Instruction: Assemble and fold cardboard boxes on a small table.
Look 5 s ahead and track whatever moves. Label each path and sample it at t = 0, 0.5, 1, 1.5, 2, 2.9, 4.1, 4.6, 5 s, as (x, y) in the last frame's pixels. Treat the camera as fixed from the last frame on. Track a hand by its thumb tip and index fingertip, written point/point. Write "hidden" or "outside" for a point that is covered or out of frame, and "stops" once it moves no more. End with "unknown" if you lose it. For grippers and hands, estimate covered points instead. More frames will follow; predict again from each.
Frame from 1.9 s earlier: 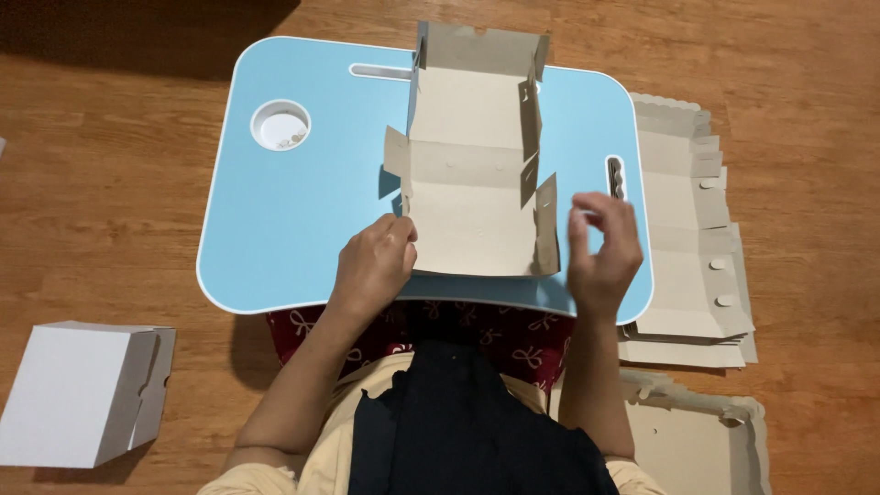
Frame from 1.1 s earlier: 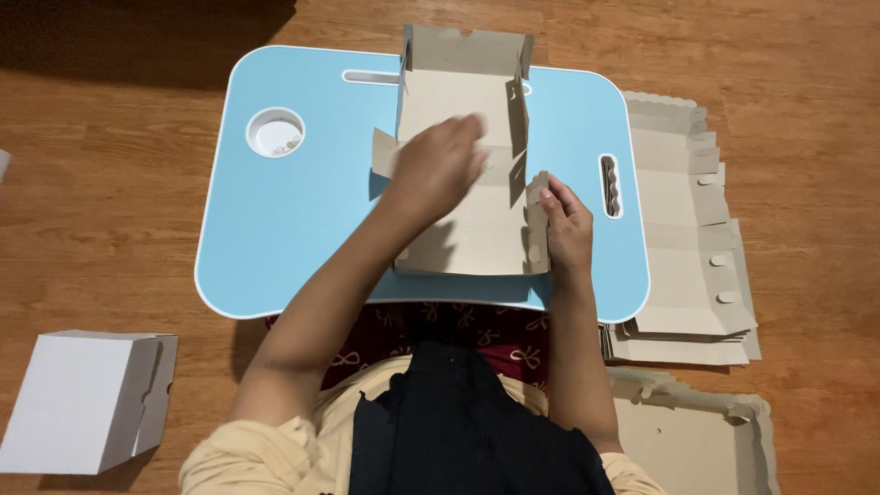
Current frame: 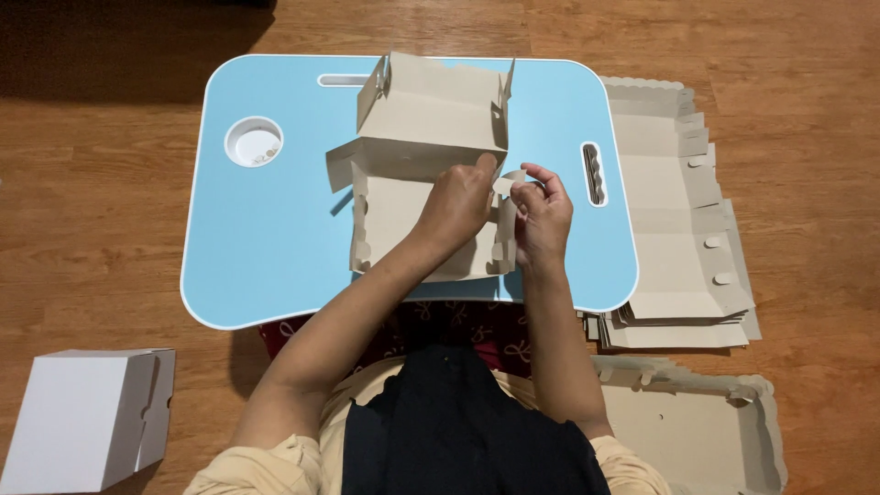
white and brown folding cardboard box: (432, 168) (424, 168) (425, 166) (432, 161) (433, 162) (451, 165) (453, 173) (452, 175) (467, 180)
left hand: (478, 182)/(486, 182) (473, 190)/(482, 181) (481, 198)/(491, 190) (493, 206)/(495, 201) (499, 218)/(506, 206) (367, 213)/(370, 228) (372, 198)/(374, 209) (378, 210)/(369, 197) (396, 214)/(390, 201)
right hand: (514, 189)/(525, 169) (506, 185)/(517, 170) (508, 180)/(517, 177) (503, 193)/(520, 180) (514, 184)/(512, 177) (369, 182)/(355, 175) (417, 205)/(395, 189) (419, 208)/(408, 209) (431, 222)/(423, 193)

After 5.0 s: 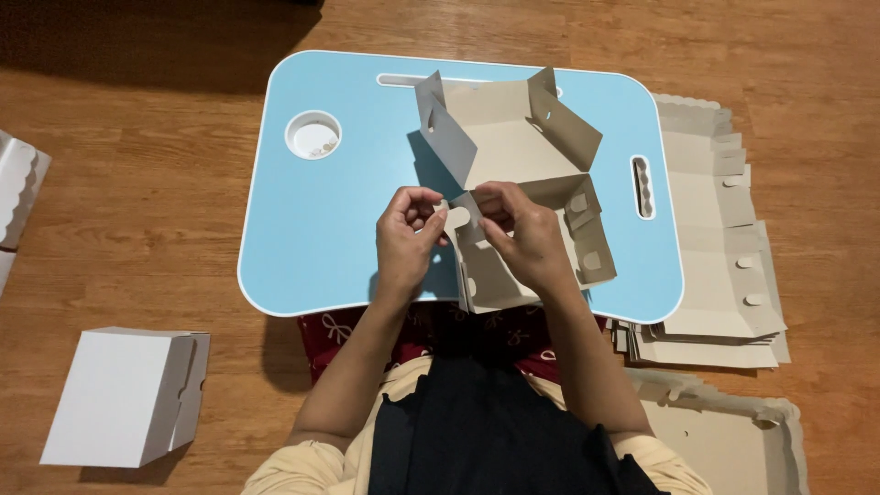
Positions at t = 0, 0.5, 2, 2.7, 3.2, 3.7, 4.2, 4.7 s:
left hand: (444, 212)/(440, 199) (444, 220)/(461, 213) (450, 227)/(452, 217) (445, 221)/(462, 206) (447, 219)/(455, 198) (451, 214)/(452, 184) (460, 213)/(450, 187) (452, 211)/(436, 197)
right hand: (481, 223)/(475, 193) (481, 219)/(471, 198) (456, 227)/(451, 207) (482, 225)/(478, 199) (478, 228)/(472, 204) (485, 227)/(479, 202) (475, 227)/(470, 202) (465, 228)/(459, 200)

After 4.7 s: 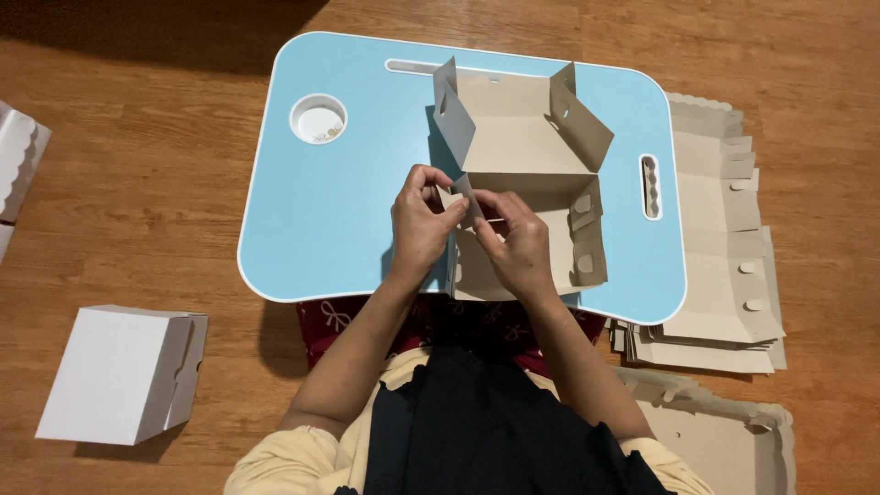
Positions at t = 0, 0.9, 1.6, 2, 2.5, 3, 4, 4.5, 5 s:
white and brown folding cardboard box: (524, 176) (529, 178) (528, 179) (527, 175) (506, 165) (495, 162) (497, 154) (508, 159) (535, 132)
left hand: (466, 203)/(449, 187) (449, 195)/(453, 178) (455, 191)/(450, 191) (418, 164)/(407, 150) (457, 155)/(421, 114) (444, 79)/(418, 61) (420, 80)/(403, 65) (619, 153)/(590, 97) (592, 50)/(615, 25)
right hand: (477, 221)/(473, 191) (475, 220)/(469, 192) (459, 225)/(453, 187) (656, 167)/(661, 142) (581, 172)/(588, 148) (585, 67)/(562, 73) (553, 135)/(581, 95) (559, 140)/(594, 97) (599, 145)/(610, 113)

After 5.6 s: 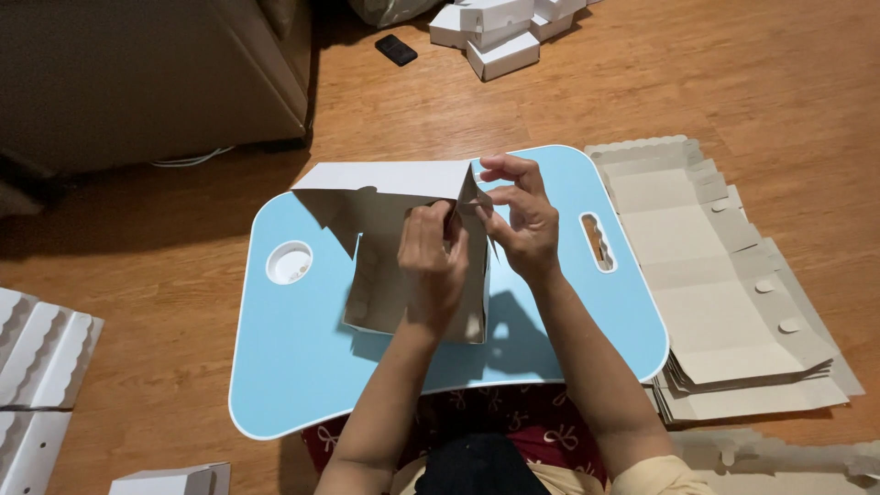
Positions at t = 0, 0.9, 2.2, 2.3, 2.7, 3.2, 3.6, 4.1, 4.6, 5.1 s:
white and brown folding cardboard box: (406, 245) (403, 237) (394, 235) (394, 232) (427, 228) (441, 237) (459, 233) (461, 222) (455, 216) (448, 207)
left hand: (449, 211)/(453, 204) (459, 213)/(459, 207) (459, 217)/(456, 199) (459, 218)/(455, 197) (403, 241)/(395, 227) (402, 231)/(341, 176) (416, 231)/(364, 191) (386, 236)/(385, 227) (392, 236)/(394, 232) (399, 235)/(399, 236)
right hand: (476, 207)/(473, 204) (468, 203)/(472, 201) (461, 208)/(464, 200) (459, 209)/(463, 197) (511, 180)/(511, 169) (511, 176)/(523, 172) (418, 243)/(422, 226) (420, 224)/(419, 229) (415, 220)/(422, 225) (422, 227)/(433, 225)

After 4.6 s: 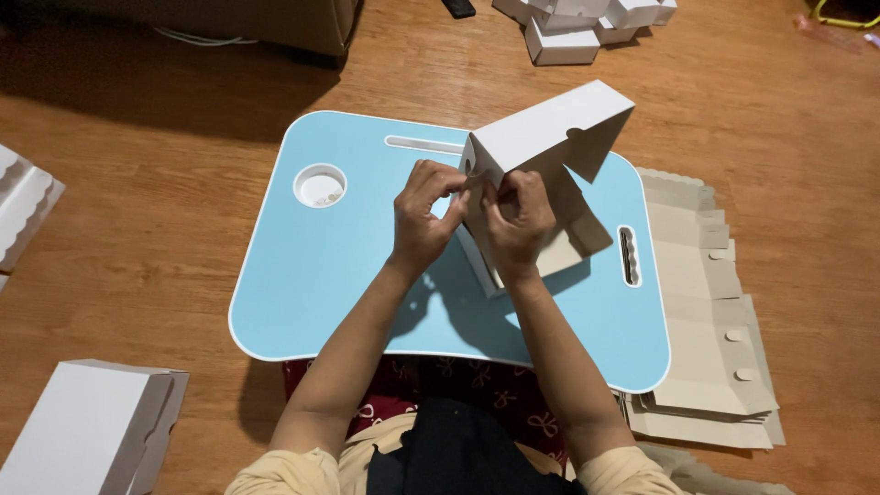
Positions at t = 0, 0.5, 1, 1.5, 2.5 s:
white and brown folding cardboard box: (540, 188) (535, 176) (537, 177) (552, 198) (538, 209)
left hand: (470, 188)/(474, 185) (480, 190)/(480, 191) (477, 187)/(479, 189) (484, 192)/(487, 191) (483, 204)/(463, 203)
right hand: (489, 179)/(498, 187) (490, 189)/(505, 191) (504, 199)/(502, 189) (498, 204)/(499, 192) (486, 204)/(485, 198)

